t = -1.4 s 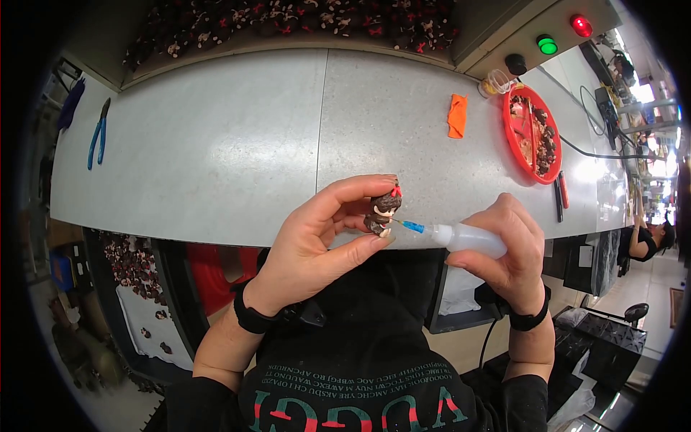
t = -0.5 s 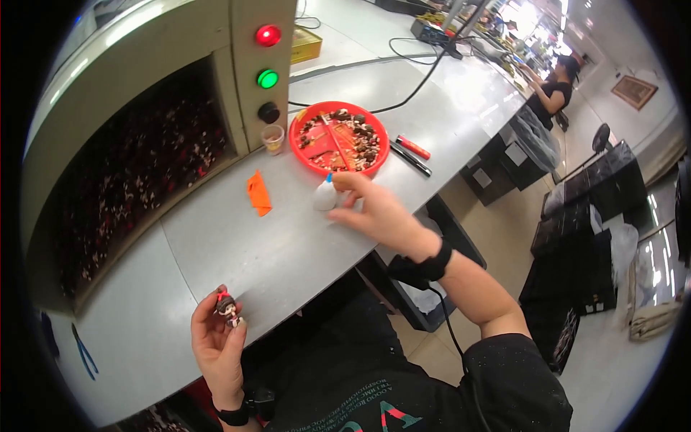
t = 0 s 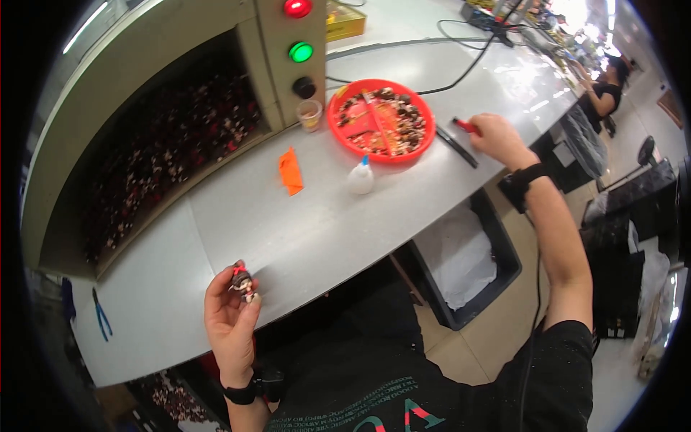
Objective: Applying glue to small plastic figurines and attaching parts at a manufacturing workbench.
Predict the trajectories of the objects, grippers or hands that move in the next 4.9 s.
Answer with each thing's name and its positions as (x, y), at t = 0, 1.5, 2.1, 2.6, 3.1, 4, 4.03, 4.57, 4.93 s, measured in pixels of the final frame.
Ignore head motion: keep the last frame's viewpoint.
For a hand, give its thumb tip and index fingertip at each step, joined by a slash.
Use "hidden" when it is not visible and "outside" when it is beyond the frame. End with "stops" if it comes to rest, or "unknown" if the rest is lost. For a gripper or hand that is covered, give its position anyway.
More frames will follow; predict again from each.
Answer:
translucent white glue bottle: (361, 179) (361, 179) (361, 179) (361, 179) (361, 179) (361, 179) (361, 179) (357, 188) (344, 177)
blue needle tip: (365, 161) (365, 161) (365, 161) (365, 161) (365, 161) (365, 161) (365, 161) (364, 173) (292, 172)
red lighter: (468, 127) (382, 142) (382, 141) (382, 141) (381, 141) (463, 125) (464, 126) (461, 135) (461, 135)
right hand: (474, 131)/(472, 126) (380, 129)/(406, 143) (380, 126)/(407, 144) (379, 125)/(407, 143) (377, 124)/(405, 142) (466, 122)/(473, 121) (465, 120)/(471, 117) (357, 201)/(362, 174) (341, 193)/(355, 173)

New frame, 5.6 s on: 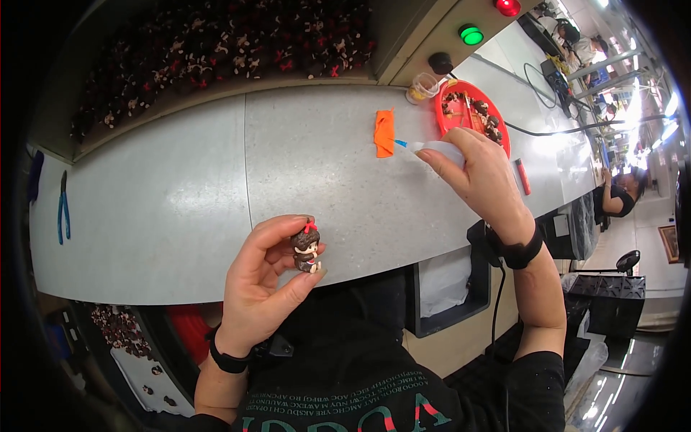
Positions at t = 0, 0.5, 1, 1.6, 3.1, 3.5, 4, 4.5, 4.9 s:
small brown-haired figurine with red bow: (307, 247) (307, 246) (306, 247) (298, 243) stops
translucent white glue bottle: (442, 153) (442, 154) (442, 155) (450, 189) stops
blue needle tip: (401, 143) (401, 144) (401, 146) (473, 180) (480, 181) stops
red lighter: (523, 177) (523, 177) (523, 177) (523, 177) (494, 170) stops
left hand: (315, 278)/(302, 221) (316, 278)/(302, 221) (315, 277)/(301, 221) (305, 273)/(290, 218) (305, 263)/(285, 207) stops
right hand: (425, 156)/(449, 150) (425, 158)/(450, 152) (425, 159)/(448, 152) (444, 201)/(447, 181) (499, 161)/(506, 181) (496, 159)/(503, 176) stops

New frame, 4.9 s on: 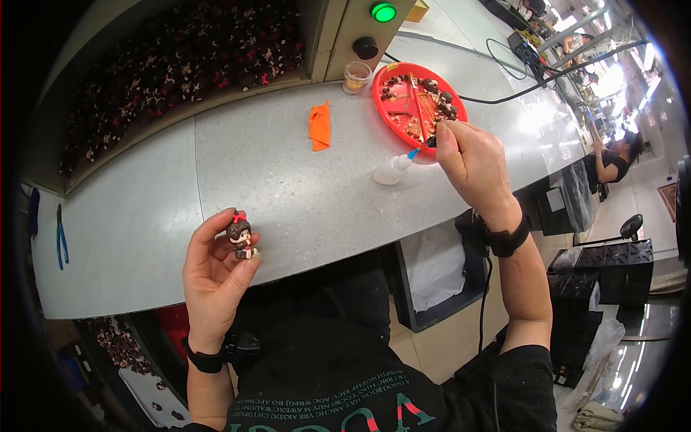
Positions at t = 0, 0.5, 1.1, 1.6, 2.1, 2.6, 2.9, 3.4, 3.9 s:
translucent white glue bottle: (391, 171) (391, 171) (391, 171) (391, 171) (391, 171) (391, 171) (391, 171) (398, 167) (381, 136)
blue needle tip: (413, 153) (413, 153) (413, 153) (413, 153) (413, 153) (413, 153) (413, 153) (370, 145) (332, 133)
red lighter: (433, 141) (432, 140) (433, 141) (432, 141) (472, 126) (498, 150) (502, 155) stops
left hand: (255, 260)/(230, 211) (255, 260)/(230, 211) (256, 262)/(230, 211) (256, 262)/(231, 211) (256, 264)/(231, 217) (257, 261)/(235, 216) (255, 264)/(231, 216) (259, 269)/(236, 219) (262, 274)/(239, 223)
right hand: (436, 129)/(449, 151) (435, 128)/(449, 150) (436, 128)/(451, 150) (436, 128)/(450, 151) (476, 129)/(484, 138) (502, 155)/(505, 147) (440, 176)/(446, 147) (387, 183)/(401, 160) (367, 142)/(396, 128)

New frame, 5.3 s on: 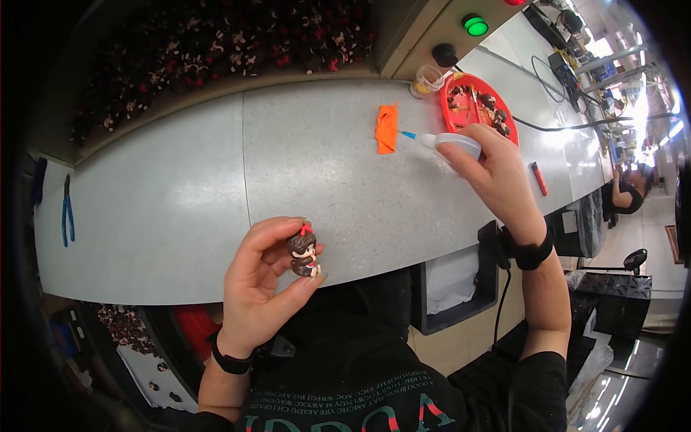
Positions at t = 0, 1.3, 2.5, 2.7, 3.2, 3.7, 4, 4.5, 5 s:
small brown-haired figurine with red bow: (303, 252) (260, 291) hidden hidden hidden hidden hidden hidden hidden
translucent white glue bottle: (455, 146) (350, 329) hidden hidden hidden hidden hidden hidden hidden
blue needle tip: (408, 134) (392, 328) hidden hidden hidden hidden hidden hidden hidden
left hand: (316, 281)/(298, 224) (373, 351)/(361, 278) unknown
right hand: (445, 151)/(458, 145) (421, 325)/(403, 299) unknown

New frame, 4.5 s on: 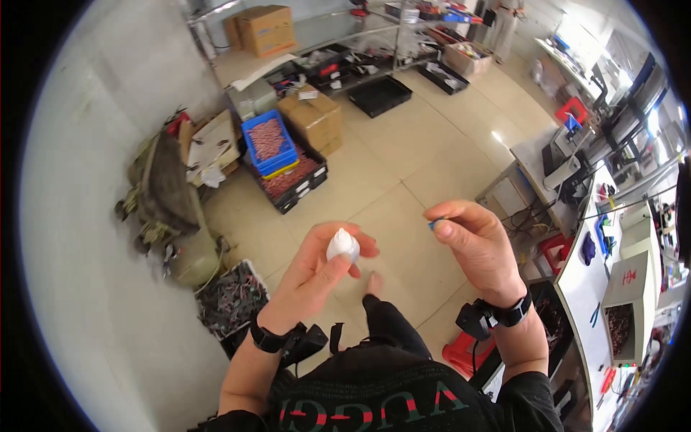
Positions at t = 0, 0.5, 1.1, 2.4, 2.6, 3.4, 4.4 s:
translucent white glue bottle: (342, 249) (377, 54) (418, 18) (449, 5) (448, 2) (465, 3) (468, 3)
blue needle tip: (434, 224) (451, 81) hidden hidden hidden hidden hidden
left hand: (344, 256)/(357, 229) (381, 59)/(382, 50) (418, 16)/(418, 17) (451, 7)/(448, 5) (450, 4)/(447, 2) (465, 3)/(460, 2) (467, 3)/(464, 3)
right hand: (438, 234)/(425, 219) (453, 82)/(450, 79) (475, 104)/(477, 106) (473, 26)/(474, 29) (476, 23)/(476, 25) (465, 16)/(464, 18) (465, 18)/(465, 19)

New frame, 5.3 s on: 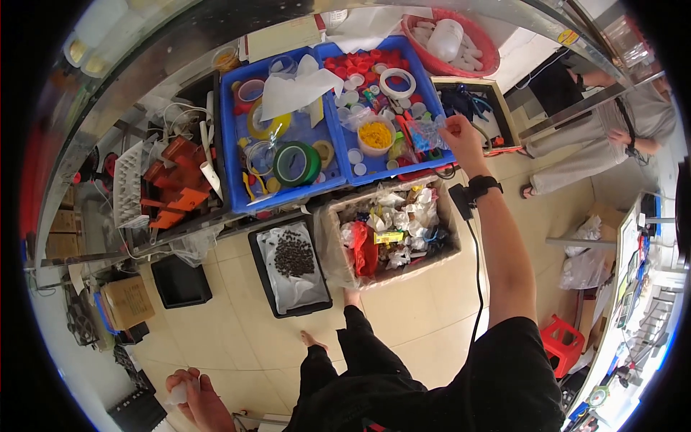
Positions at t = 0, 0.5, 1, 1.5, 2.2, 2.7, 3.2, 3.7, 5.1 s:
small clear bag of blue tips: (426, 134) (419, 143) (412, 148) (414, 143) (413, 143) hidden hidden hidden hidden
left hand: (187, 385)/(176, 375) (184, 390)/(174, 381) (180, 397)/(168, 385) (180, 398)/(166, 384) (184, 400)/(172, 385) (180, 368)/(179, 359) (185, 362)/(185, 353) (185, 364)/(181, 350) (189, 354)/(186, 342)
right hand: (441, 129)/(448, 126) (429, 138)/(432, 135) (422, 144)/(428, 139) (430, 141)/(431, 137) (431, 142)/(431, 135) (418, 147)/(422, 145) (431, 148)/(426, 141) (418, 148)/(417, 143) (402, 147)/(400, 150)

